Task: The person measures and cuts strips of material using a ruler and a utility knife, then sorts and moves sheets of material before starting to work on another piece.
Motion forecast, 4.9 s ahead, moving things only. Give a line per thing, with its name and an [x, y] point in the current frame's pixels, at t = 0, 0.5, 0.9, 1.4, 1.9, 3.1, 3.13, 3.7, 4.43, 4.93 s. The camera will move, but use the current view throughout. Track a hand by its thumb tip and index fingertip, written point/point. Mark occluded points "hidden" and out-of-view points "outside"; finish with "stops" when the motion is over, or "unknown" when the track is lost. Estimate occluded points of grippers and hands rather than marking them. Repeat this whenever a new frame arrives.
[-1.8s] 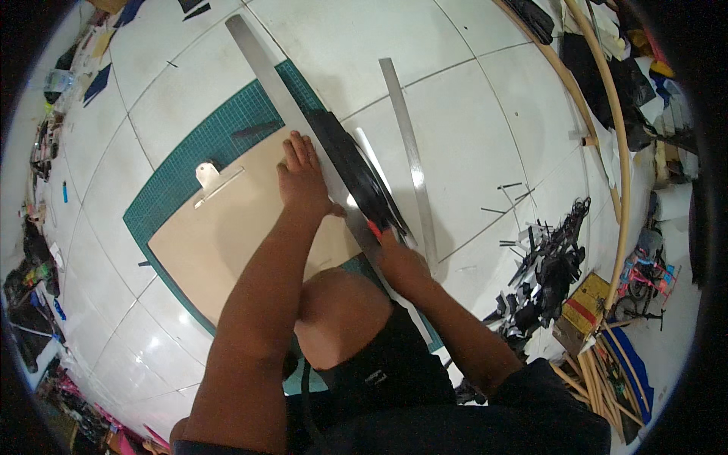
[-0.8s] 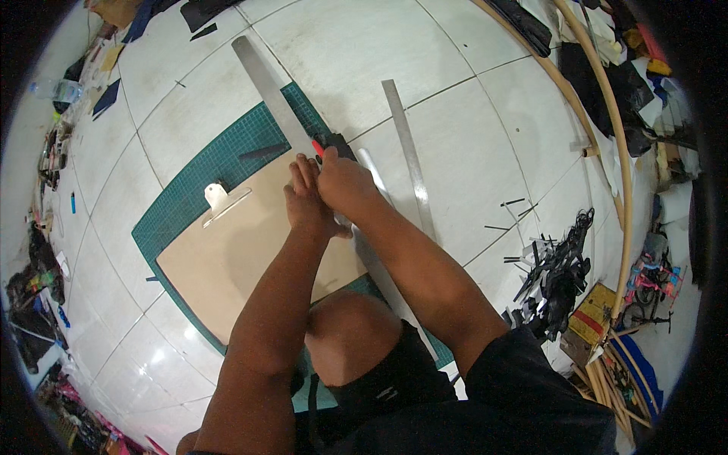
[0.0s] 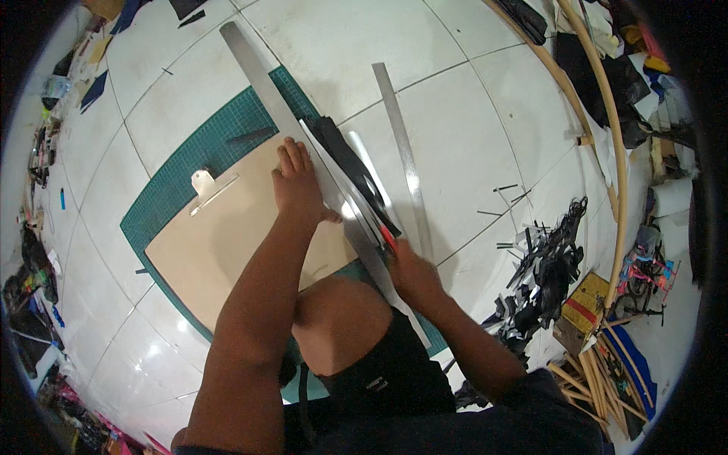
red utility knife: [388, 237] [311, 130] [391, 268] [352, 170] [320, 144] [313, 131] [315, 130] [406, 285] [311, 133] [403, 289]
right hand: [392, 257]/[399, 248] [316, 152]/[328, 147] [397, 284]/[400, 278] [359, 198]/[368, 192] [333, 168]/[339, 161] [319, 156]/[329, 148] [320, 158]/[330, 150] [414, 301]/[419, 297] [317, 155]/[328, 147] [411, 303]/[413, 298]

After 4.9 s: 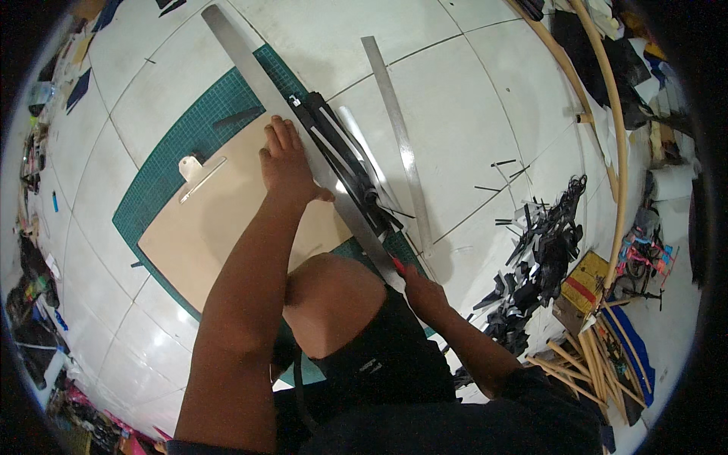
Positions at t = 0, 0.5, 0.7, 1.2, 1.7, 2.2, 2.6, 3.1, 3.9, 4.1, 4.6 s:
red utility knife: [399, 267] [323, 129] [294, 114] [373, 227] [366, 185] [297, 115] [379, 237] [355, 182] [354, 198] [398, 265] [320, 130]
long wide steel ruler: [320, 167] [316, 166] [317, 180] [317, 168] [320, 167] [321, 182] [318, 168] [317, 167] [314, 167] [319, 170] [312, 165]
right hand: [408, 281]/[410, 276] [335, 161]/[343, 153] [305, 137]/[314, 129] [387, 246]/[389, 241] [374, 210]/[378, 202] [307, 133]/[313, 128] [390, 255]/[392, 246] [366, 206]/[373, 201] [368, 218]/[370, 212] [408, 278]/[409, 272] [332, 161]/[341, 153]

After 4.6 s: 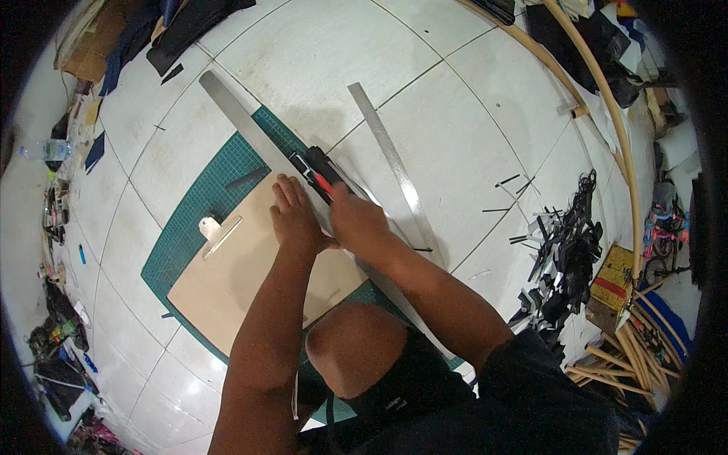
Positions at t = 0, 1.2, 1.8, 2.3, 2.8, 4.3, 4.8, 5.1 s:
red utility knife: [323, 183] [385, 250] [303, 175] [420, 303] [328, 188] [306, 177] [336, 212] [423, 306]
right hand: [338, 210]/[346, 202] [394, 269]/[399, 261] [314, 192]/[321, 186] [430, 314]/[433, 309] [339, 213]/[347, 205] [317, 201]/[325, 192] [349, 234]/[354, 225] [433, 317]/[437, 314]

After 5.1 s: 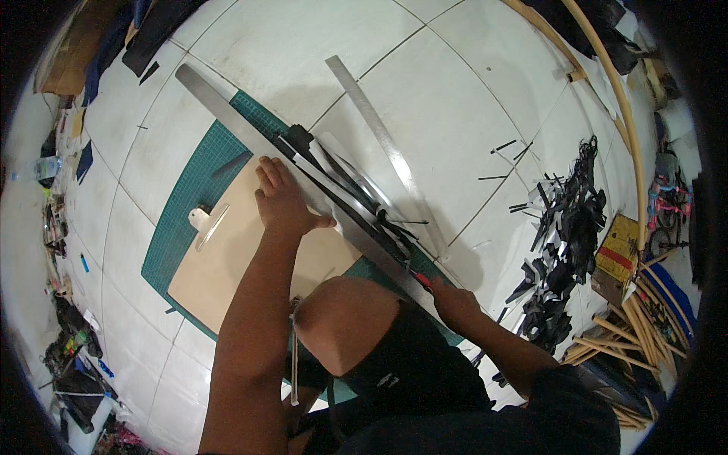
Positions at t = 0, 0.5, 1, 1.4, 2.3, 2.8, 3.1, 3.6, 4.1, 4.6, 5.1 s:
red utility knife: [422, 281] [358, 225] [373, 213] [396, 133] [513, 179] [528, 229] [384, 164] [555, 241] [384, 256] [460, 251] [466, 259]
long wide steel ruler: [317, 199] [320, 203] [319, 203] [320, 204] [325, 209] [340, 222] [340, 222] [340, 222] [347, 224] [415, 203] [420, 194]
bunch of black and silver offcut strips: [342, 187] [342, 187] [342, 187] [383, 125] [475, 176] [560, 229] stops
small tangle of black and silver strips: hidden hidden hidden hidden [409, 159] [409, 159] [417, 152] [556, 213] [557, 210] [557, 210] hidden
left hand: [327, 226]/[273, 160] [326, 226]/[271, 161] [325, 227]/[272, 162] [325, 227]/[272, 162] [322, 222]/[268, 157] [291, 217]/[259, 170] [200, 277]/[181, 253] [187, 303]/[173, 287] [197, 279]/[184, 260] [277, 235]/[291, 189] [289, 222]/[312, 182]
right hand: [432, 292]/[436, 288] [370, 243]/[377, 238] [376, 228]/[388, 223] [366, 165]/[410, 139] [495, 194]/[512, 171] [523, 231]/[528, 224] [397, 173]/[397, 159] [541, 240]/[550, 235] [383, 282]/[398, 263] [447, 262]/[462, 251] [454, 267]/[470, 258]

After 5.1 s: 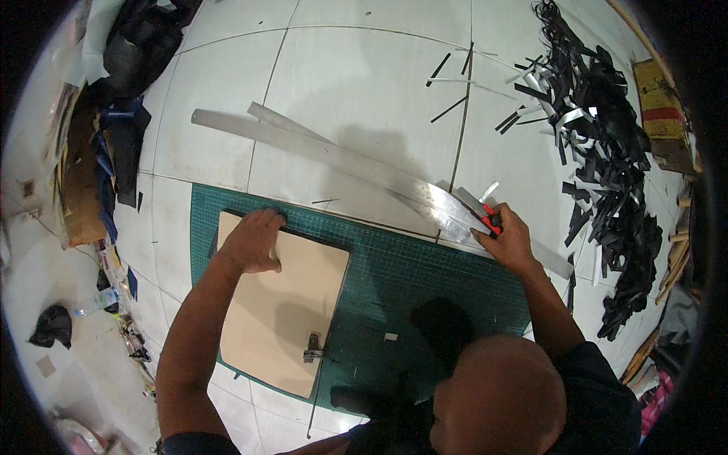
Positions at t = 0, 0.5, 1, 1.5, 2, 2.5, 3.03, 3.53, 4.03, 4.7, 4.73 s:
red utility knife: [487, 217] [490, 220] [490, 220] [493, 222] [500, 217] [490, 205] [496, 216] [444, 276] [428, 265] [425, 259] [425, 259]
long wide steel ruler: [387, 177] [384, 178] [383, 178] [376, 173] [377, 164] [351, 149] [375, 164] [314, 248] stops
clamped stack of sheets with tan board on top: [279, 301] [280, 303] [281, 301] [265, 298] [263, 304] [294, 315] [300, 290] [287, 294] [286, 318] stops
left hand: [275, 268]/[280, 224] [274, 263]/[277, 232] [275, 251]/[277, 234] [250, 236]/[251, 217] [179, 284]/[179, 279] [253, 378]/[260, 377] [278, 367]/[284, 363] [268, 361]/[275, 360] [262, 325]/[237, 324] [290, 253]/[239, 231] [290, 253]/[238, 231]
right hand: [477, 234]/[492, 214] [477, 236]/[492, 216] [477, 235]/[493, 216] [478, 236]/[494, 217] [479, 233]/[499, 214] [475, 224]/[495, 211] [481, 234]/[497, 220] [433, 298]/[451, 276] [420, 293]/[439, 267] [415, 288]/[436, 262] [415, 287]/[436, 262]

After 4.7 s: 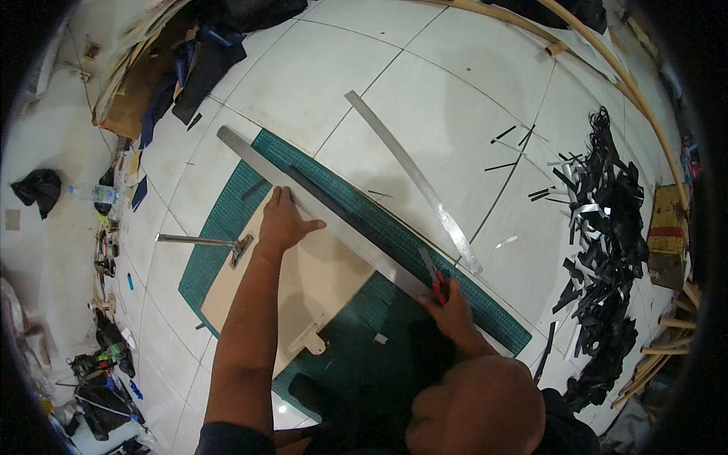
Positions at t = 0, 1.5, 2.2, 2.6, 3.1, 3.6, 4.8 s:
red utility knife: [437, 281] [438, 284] [437, 283] [436, 286] [438, 284] [437, 283] [472, 268]
long wide steel ruler: [344, 232] [356, 249] [358, 251] [358, 251] [359, 251] [359, 251] [355, 242]
left hand: [323, 227]/[284, 188] [320, 234]/[279, 188] [319, 233]/[279, 187] [321, 234]/[279, 188] [321, 233]/[280, 187] [320, 233]/[278, 188] [334, 238]/[286, 188]
right hand: [420, 301]/[444, 287] [424, 304]/[442, 293] [424, 303]/[441, 291] [423, 304]/[440, 292] [423, 300]/[440, 290] [422, 302]/[442, 287] [455, 291]/[469, 279]

